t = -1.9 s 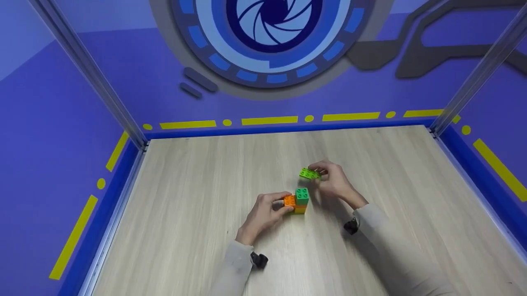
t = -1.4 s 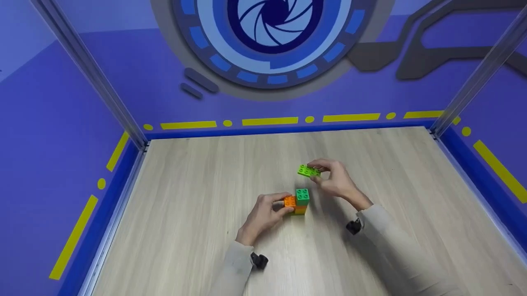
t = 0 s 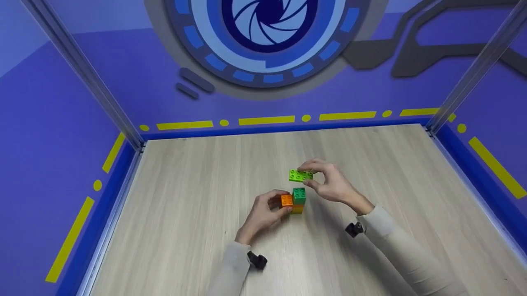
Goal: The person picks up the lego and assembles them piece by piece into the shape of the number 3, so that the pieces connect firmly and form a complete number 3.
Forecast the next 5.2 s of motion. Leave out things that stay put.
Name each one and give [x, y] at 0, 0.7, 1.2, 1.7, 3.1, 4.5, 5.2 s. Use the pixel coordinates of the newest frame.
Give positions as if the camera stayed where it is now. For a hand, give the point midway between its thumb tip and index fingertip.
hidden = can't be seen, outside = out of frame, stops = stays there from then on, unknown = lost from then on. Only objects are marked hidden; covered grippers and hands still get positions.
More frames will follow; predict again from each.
lime green flat lego plate: [301, 176] [296, 182] [295, 185] [294, 189] [293, 192] stops
right hand: [303, 180] [299, 186] [297, 189] [297, 194] [296, 197] [299, 197] [301, 198]

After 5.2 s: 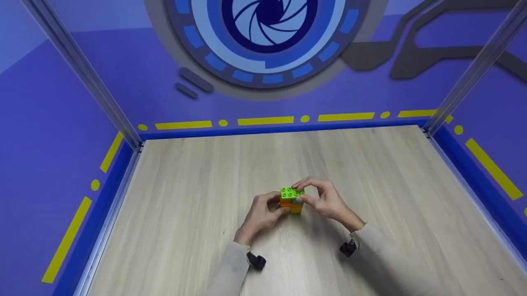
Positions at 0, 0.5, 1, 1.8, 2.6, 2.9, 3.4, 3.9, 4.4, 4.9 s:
lime green flat lego plate: [292, 193] [292, 193] [293, 193] [293, 192] [289, 178] [289, 169] [286, 168] [286, 169] [285, 172] [284, 175]
orange, green and yellow lego stack: [293, 206] [293, 206] [293, 206] [294, 205] [290, 195] [290, 188] [289, 188] stops
left hand: [293, 204] [293, 204] [293, 205] [293, 204] [287, 194] [282, 190] [281, 190] [279, 191] [279, 192] [279, 196]

